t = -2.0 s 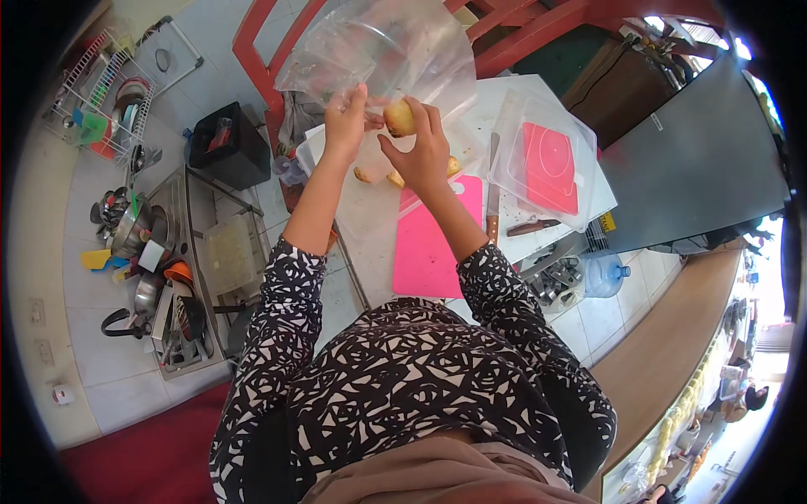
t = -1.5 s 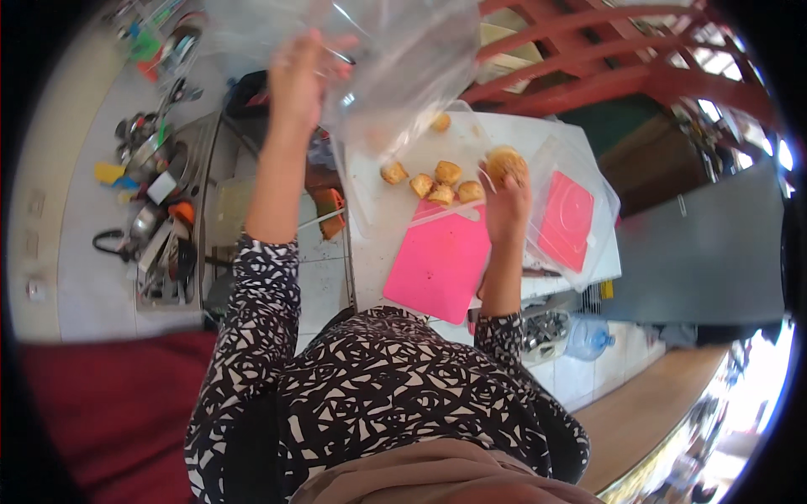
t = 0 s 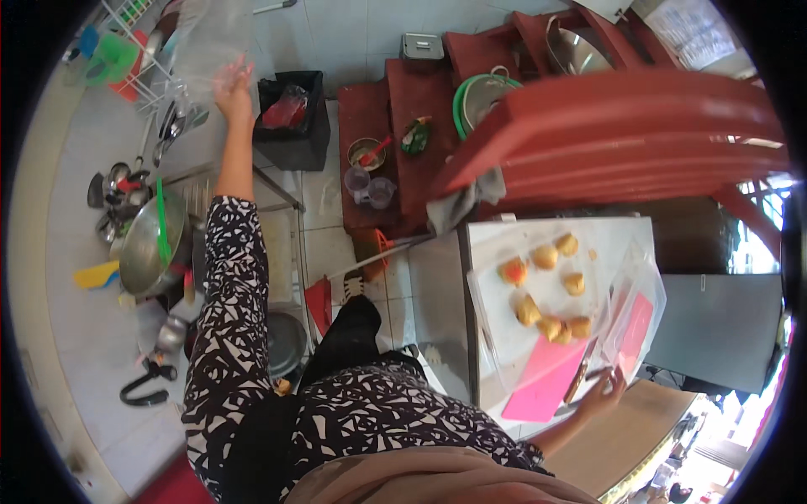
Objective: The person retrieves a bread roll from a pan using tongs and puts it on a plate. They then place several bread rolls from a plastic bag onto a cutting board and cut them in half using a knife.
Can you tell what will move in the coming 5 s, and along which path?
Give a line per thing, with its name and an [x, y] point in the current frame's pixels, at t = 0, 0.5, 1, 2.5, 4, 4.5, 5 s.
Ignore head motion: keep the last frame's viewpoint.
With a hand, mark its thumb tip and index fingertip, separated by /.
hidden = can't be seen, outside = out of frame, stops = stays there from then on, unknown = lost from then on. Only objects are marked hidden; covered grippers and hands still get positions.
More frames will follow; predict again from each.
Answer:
clear plastic bag: [212, 48] [298, 98] [294, 111] stops
long knife with wooden handle: [585, 363] [585, 363] [585, 363] [575, 361] [548, 342] [548, 338] [557, 348]
golden bread roll: [527, 310] [527, 310] [527, 310] [557, 303] [552, 301] [543, 304] [540, 311]
left hand: [245, 69]/[230, 65] [274, 98]/[285, 101] [363, 254]/[368, 262] [561, 274]/[563, 283] [551, 273]/[552, 264] [536, 266]/[541, 263] [550, 275]/[548, 273]
right hand: [611, 368]/[621, 362] [607, 397]/[611, 395] [581, 420]/[591, 417] [529, 403]/[561, 384] [521, 380]/[544, 356] [520, 380]/[542, 355] [528, 378]/[553, 355]

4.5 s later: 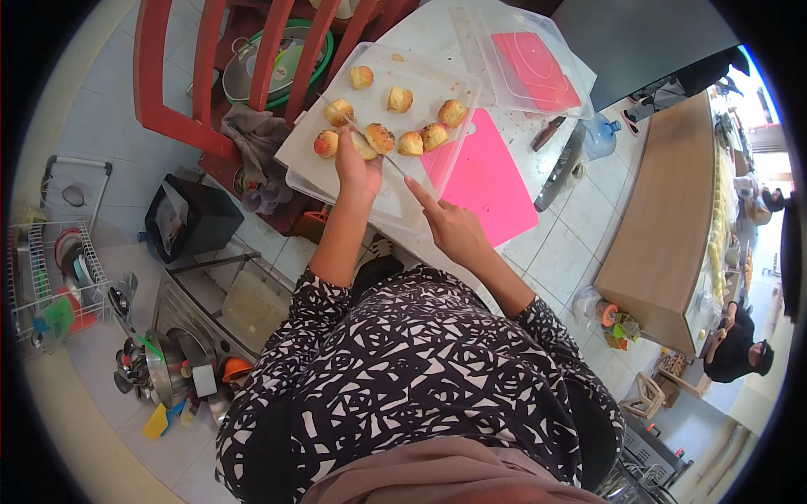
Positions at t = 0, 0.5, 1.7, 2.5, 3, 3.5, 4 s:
long knife with wooden handle: [388, 159] [407, 157] [386, 159] [361, 128] [375, 159] [382, 155] [396, 174]
seed-topped bread roll: [338, 112] [338, 112] [374, 112] [354, 110] [334, 109] [364, 130] [362, 133]
left hand: [337, 123]/[349, 115] [356, 115]/[367, 113] [360, 88]/[385, 90] [331, 91]/[352, 88] [323, 93]/[333, 84] [334, 111]/[347, 107] [347, 119]/[361, 116]
right hand: [434, 214]/[414, 176] [435, 205]/[424, 165] [403, 219]/[401, 176] [388, 197]/[382, 155] [403, 214]/[393, 175] [413, 219]/[401, 182] [425, 229]/[413, 193]

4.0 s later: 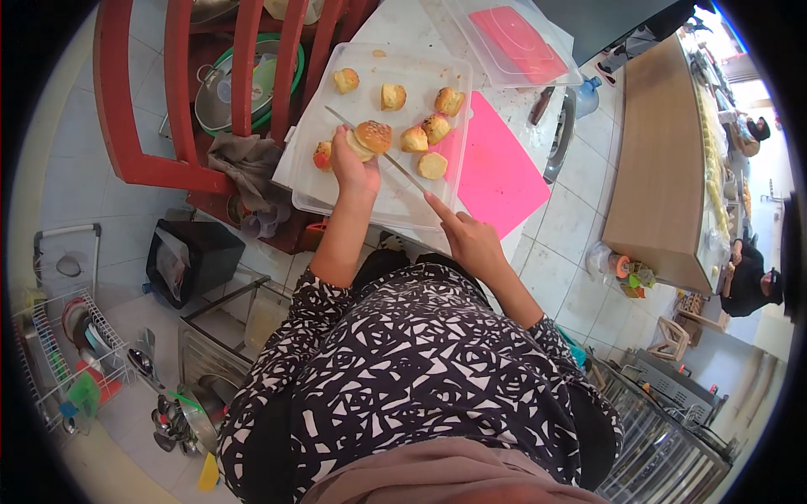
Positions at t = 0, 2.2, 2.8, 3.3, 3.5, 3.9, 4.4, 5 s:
long knife with wooden handle: [403, 173] [373, 153] [371, 140] [364, 138] [377, 162] [381, 159] [394, 152] [471, 142]
seed-topped bread roll: [369, 139] [418, 208] stops
golden bread roll: [345, 81] [352, 104] [363, 117] [357, 121] [336, 120] [342, 127] [366, 141] [379, 186]
left hand: [343, 126]/[356, 119] [329, 84]/[354, 83] [333, 101]/[356, 92] [325, 107]/[334, 95] [307, 113]/[325, 102] [308, 120]/[330, 107] [328, 110]/[351, 98] [390, 107]/[406, 79]
right hand: [447, 223]/[429, 190] [411, 212]/[399, 174] [411, 203]/[397, 161] [416, 199]/[396, 161] [426, 215]/[402, 180] [435, 211]/[407, 177] [441, 209]/[421, 172] [483, 200]/[486, 163]

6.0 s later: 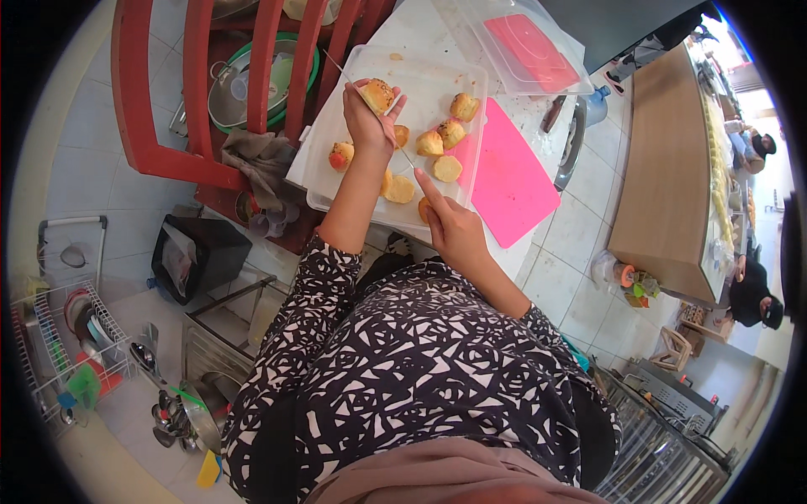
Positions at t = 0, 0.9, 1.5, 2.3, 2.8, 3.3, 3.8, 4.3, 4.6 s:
long knife with wooden handle: [401, 150] [405, 144] [424, 138] [463, 144] [406, 156] [397, 157] [395, 146] [400, 146] [409, 142]
golden bread roll: [377, 96] [374, 99] [368, 106] [410, 103] stops
golden bread roll: [430, 144] [430, 144] [430, 144] [422, 118] [392, 116] [379, 115] [383, 119] [381, 122] [395, 127]
left hand: [349, 80]/[367, 80] [339, 90]/[350, 84] [343, 87]/[367, 78] [422, 119]/[409, 103] [366, 93]/[387, 93] [354, 101]/[372, 95] [351, 101]/[364, 93] [343, 108]/[354, 98] [357, 106]/[374, 98]
right hand: [432, 210]/[422, 170] [439, 198]/[426, 160] [453, 192]/[444, 154] [478, 208]/[482, 169] [436, 215]/[428, 176] [431, 215]/[422, 176] [436, 202]/[420, 165] [447, 203]/[428, 167] [452, 198]/[435, 161]

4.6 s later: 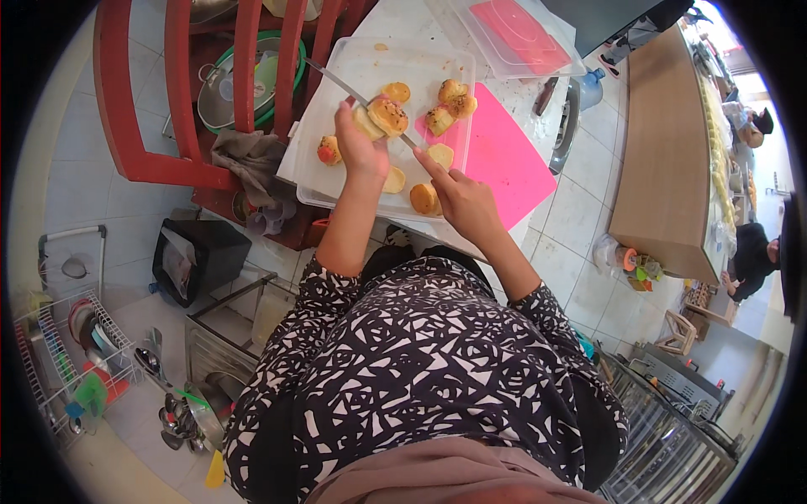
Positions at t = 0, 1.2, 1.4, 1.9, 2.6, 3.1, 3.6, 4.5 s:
long knife with wooden handle: [396, 131] [431, 125] [411, 138] [401, 148] [391, 136] [397, 141] [426, 140] [497, 139]
golden bread roll: [381, 117] [418, 140] stops
speckled bread roll: [438, 121] [404, 101] [394, 103] [380, 106] [364, 95] [361, 94] [383, 113] [455, 127]
golden bread roll: [451, 93] [451, 93] [451, 93] [451, 93] [451, 93] [451, 93] [451, 93] [433, 71]
left hand: [342, 98]/[359, 89] [385, 85]/[411, 84] [375, 85]/[397, 86] [357, 85]/[372, 87] [338, 83]/[348, 76] [327, 80]/[341, 75] [346, 81]/[358, 78] [420, 54]/[437, 54]
right hand: [443, 185]/[423, 149] [456, 191]/[456, 151] [437, 197]/[431, 158] [427, 204]/[422, 165] [427, 193]/[416, 152] [433, 197]/[421, 154] [454, 199]/[449, 158] [498, 197]/[512, 159]

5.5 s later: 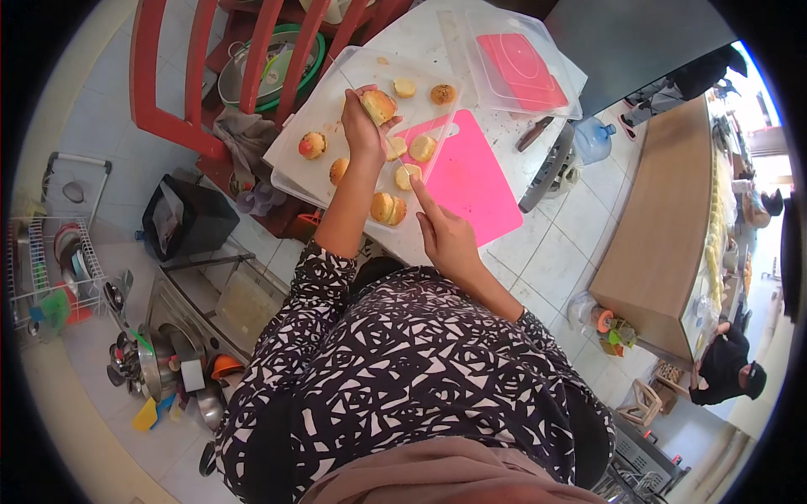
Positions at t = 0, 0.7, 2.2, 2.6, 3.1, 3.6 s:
long knife with wooden handle: [400, 157] [386, 138] [456, 153] [441, 153] [500, 182] [477, 179]
golden bread roll: [340, 173] [340, 173] [352, 182] [353, 162] [347, 167] [347, 167]
golden bread roll: [376, 106] [378, 117] [413, 108] stops
left hand: [349, 89]/[374, 86] [348, 101]/[362, 91] [344, 177]/[355, 147] [343, 170]/[340, 166] [290, 162]/[266, 156] [320, 206]/[310, 199]
right hand: [422, 215]/[417, 177] [422, 198]/[412, 158] [467, 208]/[469, 170] [457, 211]/[462, 172] [496, 229]/[508, 202] [482, 229]/[496, 206]

